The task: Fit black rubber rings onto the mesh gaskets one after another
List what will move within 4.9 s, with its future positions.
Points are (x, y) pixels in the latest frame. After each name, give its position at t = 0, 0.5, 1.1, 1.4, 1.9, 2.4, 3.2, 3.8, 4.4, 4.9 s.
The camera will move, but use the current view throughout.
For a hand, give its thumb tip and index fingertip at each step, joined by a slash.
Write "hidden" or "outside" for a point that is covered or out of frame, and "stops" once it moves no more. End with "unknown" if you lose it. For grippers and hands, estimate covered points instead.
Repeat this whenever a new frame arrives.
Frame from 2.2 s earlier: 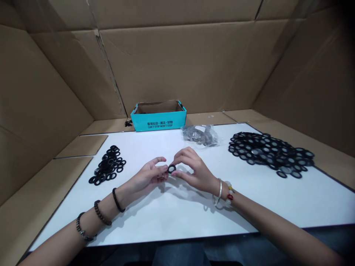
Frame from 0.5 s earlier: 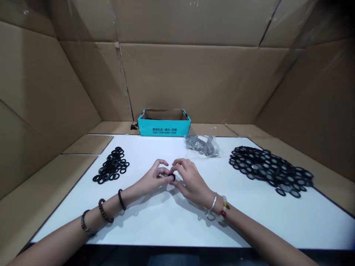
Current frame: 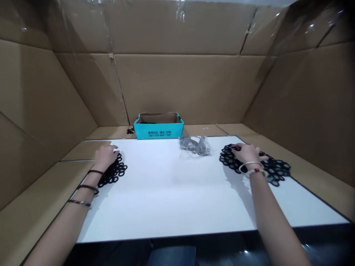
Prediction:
black rubber ring: hidden hidden (123, 142) (142, 148) (152, 157) (156, 161) (167, 173) stops
round mesh gasket: hidden hidden hidden hidden hidden (199, 152) (168, 173) stops
left hand: (119, 152)/(118, 149) (116, 153)/(115, 153) (122, 142)/(123, 144) (141, 149)/(142, 150) (150, 158)/(152, 158) (155, 161)/(156, 162) (166, 169)/(165, 172) (169, 173)/(166, 172) stops
right hand: (232, 147)/(232, 147) (243, 152)/(239, 150) (203, 150)/(198, 152) (203, 150)/(198, 151) (202, 148)/(198, 150) (197, 150)/(196, 152) (168, 170)/(171, 170) (167, 169)/(169, 172) stops

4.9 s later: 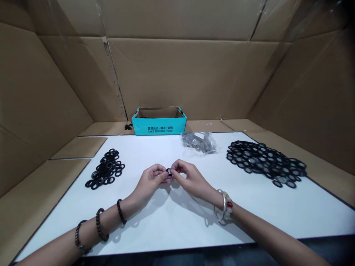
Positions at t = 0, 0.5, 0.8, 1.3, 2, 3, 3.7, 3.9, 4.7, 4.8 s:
left hand: (171, 173)/(168, 174) (167, 173)/(165, 174) (168, 173)/(165, 175) (167, 173)/(166, 175) (171, 176)/(169, 178) (173, 173)/(170, 177) (172, 180)/(171, 184) (169, 176)/(169, 181) (171, 175)/(169, 177) (171, 174)/(168, 176)
right hand: (172, 170)/(173, 174) (174, 173)/(174, 176) (175, 173)/(175, 177) (176, 175)/(174, 177) (172, 175)/(172, 180) (170, 178)/(175, 181) (174, 179)/(177, 186) (172, 178)/(176, 186) (169, 179)/(174, 189) (169, 179)/(173, 189)

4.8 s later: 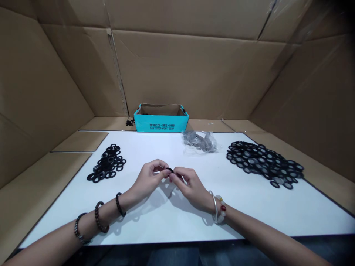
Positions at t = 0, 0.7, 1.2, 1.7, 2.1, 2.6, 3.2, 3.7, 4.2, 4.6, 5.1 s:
black rubber ring: (170, 171) (174, 175) (178, 173) (174, 177) (173, 179) (175, 166) hidden hidden hidden hidden hidden
round mesh gasket: (170, 172) (174, 175) (178, 173) (174, 177) (173, 179) (175, 166) hidden hidden hidden hidden hidden
black rubber ring: hidden hidden hidden hidden hidden hidden hidden hidden hidden (157, 152) (167, 158)
left hand: (172, 171)/(170, 172) (173, 171)/(176, 178) (174, 176)/(176, 179) (175, 177)/(174, 180) (177, 178)/(174, 184) (173, 168)/(171, 167) (113, 145)/(113, 146) (120, 147)/(118, 147) unknown
right hand: (171, 175)/(174, 185) (175, 179)/(172, 172) (176, 177)/(177, 172) (173, 182)/(171, 174) (174, 182)/(174, 172) (177, 165)/(180, 158) (256, 150)/(258, 147) (217, 141)/(216, 140) (201, 147)/(201, 150) (200, 147)/(200, 150) (187, 152)/(188, 153)

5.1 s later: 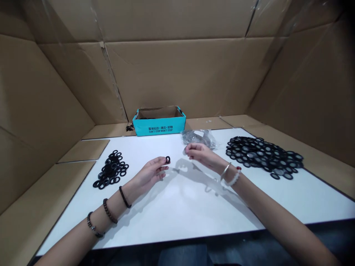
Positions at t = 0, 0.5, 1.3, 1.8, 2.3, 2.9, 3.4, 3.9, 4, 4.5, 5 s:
black rubber ring: (168, 160) (171, 163) (171, 167) (173, 164) (173, 169) stops
round mesh gasket: (185, 151) (175, 162) (172, 166) (174, 166) (173, 170) stops
left hand: (167, 160)/(168, 161) (171, 160)/(171, 165) (170, 163)/(171, 167) (175, 167)/(170, 167) (174, 171)/(173, 172) (174, 170)/(174, 172) (170, 169)/(169, 169) (172, 170)/(171, 171) stops
right hand: (186, 152)/(187, 154) (175, 161)/(176, 159) (173, 165)/(176, 162) (173, 165)/(175, 163) (174, 172)/(176, 174) (173, 168)/(175, 171) (174, 170)/(174, 173) (173, 171)/(176, 175) (173, 171)/(177, 175) (173, 172)/(177, 173) (172, 175)/(176, 175)

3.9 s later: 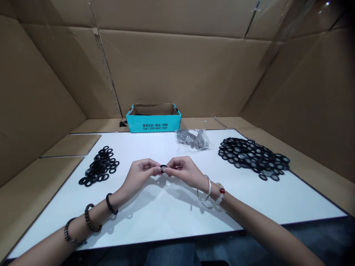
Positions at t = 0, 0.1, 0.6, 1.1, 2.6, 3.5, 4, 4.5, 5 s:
left hand: (162, 169)/(160, 169) (161, 168)/(160, 170) (163, 169)/(162, 171) (162, 168)/(161, 170) (165, 172)/(163, 177) (162, 174)/(162, 177) (159, 173)/(162, 175) (162, 169)/(161, 170) (162, 168)/(160, 174)

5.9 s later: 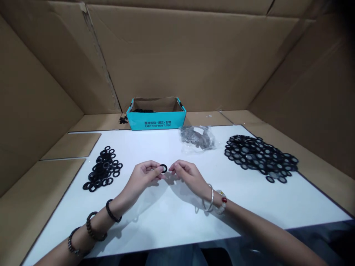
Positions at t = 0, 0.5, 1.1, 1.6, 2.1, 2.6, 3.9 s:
black rubber ring: (163, 168) (165, 171) (169, 175) (165, 166) (164, 168) (165, 175) hidden
round mesh gasket: (163, 168) (165, 171) (169, 175) (165, 167) (164, 168) (165, 175) hidden
left hand: (165, 169)/(163, 171) (168, 170)/(167, 175) (172, 175)/(172, 175) (167, 167)/(166, 169) (166, 167)/(164, 171) (168, 173)/(167, 180) (120, 147)/(119, 148)
right hand: (173, 165)/(170, 174) (169, 174)/(166, 167) (167, 182)/(166, 172) (167, 170)/(168, 171) (165, 170)/(169, 182) (167, 177)/(164, 170) (216, 155)/(213, 155)

